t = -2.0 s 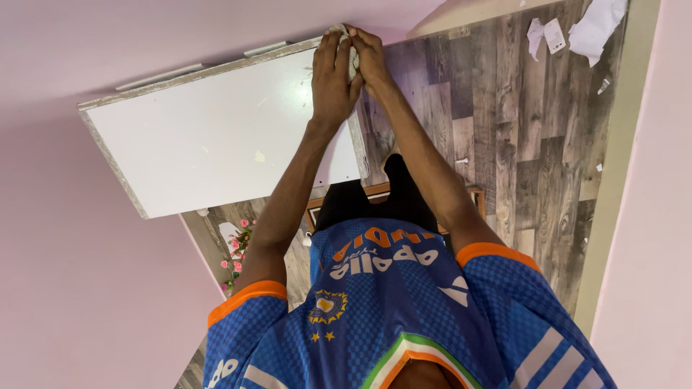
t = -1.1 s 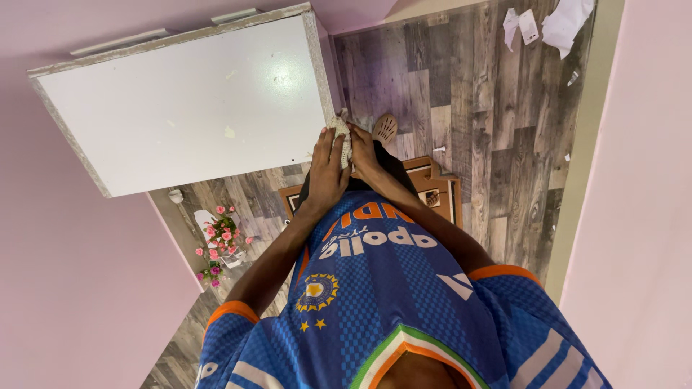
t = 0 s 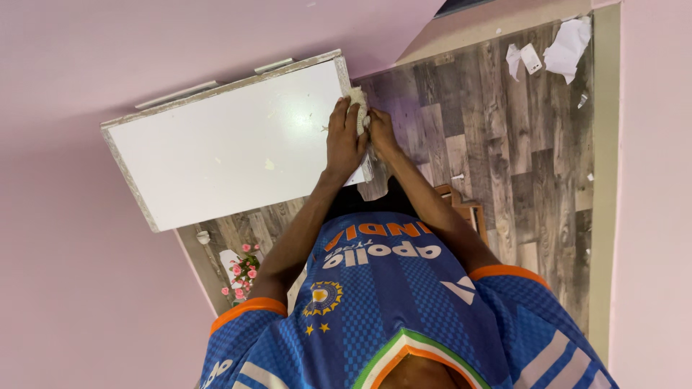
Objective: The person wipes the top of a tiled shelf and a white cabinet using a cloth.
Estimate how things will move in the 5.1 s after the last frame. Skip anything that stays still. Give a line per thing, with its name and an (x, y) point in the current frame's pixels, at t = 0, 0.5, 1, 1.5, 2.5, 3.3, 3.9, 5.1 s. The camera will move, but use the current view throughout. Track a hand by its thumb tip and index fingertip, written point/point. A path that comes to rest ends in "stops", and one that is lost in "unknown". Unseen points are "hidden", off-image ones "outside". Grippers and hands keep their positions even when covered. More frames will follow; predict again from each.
off-white knitted cloth: (359, 109) (381, 180) (336, 273) (347, 329) (358, 302) (413, 309) (394, 339) outside
left hand: (361, 132)/(356, 106) (390, 204)/(376, 186) (326, 282)/(329, 274) (357, 329)/(341, 333) (356, 309)/(360, 304) (424, 302)/(417, 315) (399, 332)/(398, 347) outside
right hand: (371, 113)/(359, 115) (383, 175)/(377, 186) (344, 283)/(328, 263) (349, 327)/(347, 323) (356, 297)/(353, 297) (404, 307)/(400, 311) (392, 331)/(390, 344) outside

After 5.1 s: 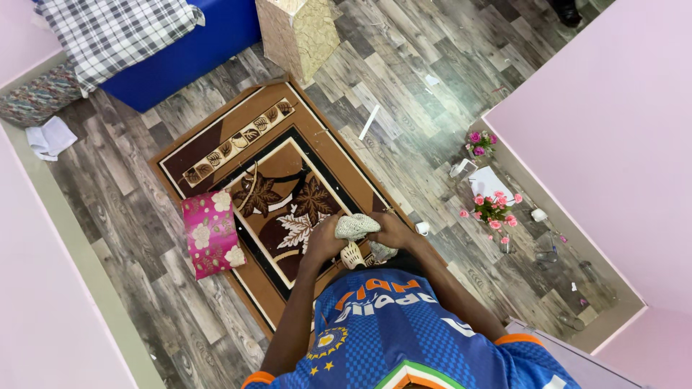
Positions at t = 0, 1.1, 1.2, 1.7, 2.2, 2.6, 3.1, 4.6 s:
off-white knitted cloth: (357, 227) (381, 134) (394, 119) (399, 85) (375, 37) (358, 35) (368, 29) (326, 27)
left hand: (348, 243)/(341, 224) (382, 143)/(371, 132) (394, 128)/(382, 115) (402, 93)/(390, 85) (373, 48)/(367, 39) (361, 41)/(353, 36) (368, 38)/(359, 36) (334, 31)/(322, 38)
right hand: (369, 238)/(362, 223) (395, 143)/(387, 135) (409, 126)/(400, 118) (411, 88)/(404, 83) (381, 34)/(385, 30) (364, 34)/(362, 28) (379, 30)/(374, 27) (335, 19)/(325, 22)

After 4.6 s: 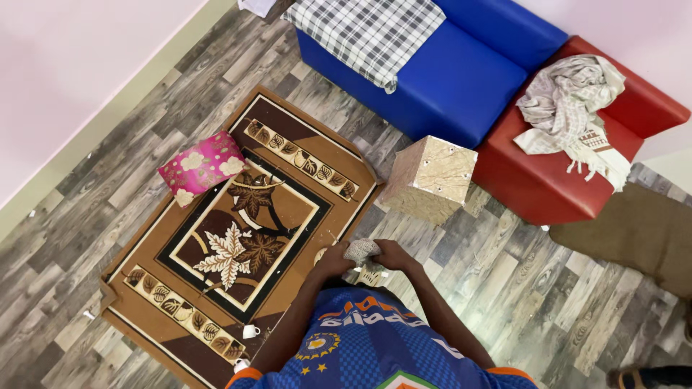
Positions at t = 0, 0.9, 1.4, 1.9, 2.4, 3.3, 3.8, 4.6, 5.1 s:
off-white knitted cloth: (361, 252) (421, 228) (451, 205) (531, 202) (584, 205) outside outside outside outside
left hand: (354, 264)/(350, 249) (414, 239)/(409, 228) (443, 212)/(438, 199) (525, 210)/(518, 200) (582, 209)/(575, 198) outside outside outside outside
right hand: (371, 260)/(368, 247) (434, 235)/(431, 225) (464, 204)/(461, 196) (541, 214)/(540, 207) (596, 215)/(594, 207) outside outside outside outside

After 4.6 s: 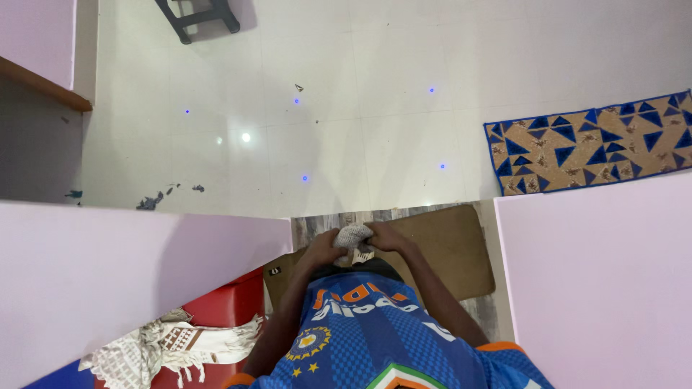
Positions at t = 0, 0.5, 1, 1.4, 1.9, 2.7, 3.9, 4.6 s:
off-white knitted cloth: (354, 238) (348, 133) (354, 34) outside outside outside outside outside
left hand: (347, 253)/(344, 234) (343, 144)/(340, 139) (349, 39)/(344, 35) outside outside outside outside outside
right hand: (370, 244)/(361, 232) (360, 147)/(358, 144) (367, 42)/(360, 37) outside outside outside outside outside

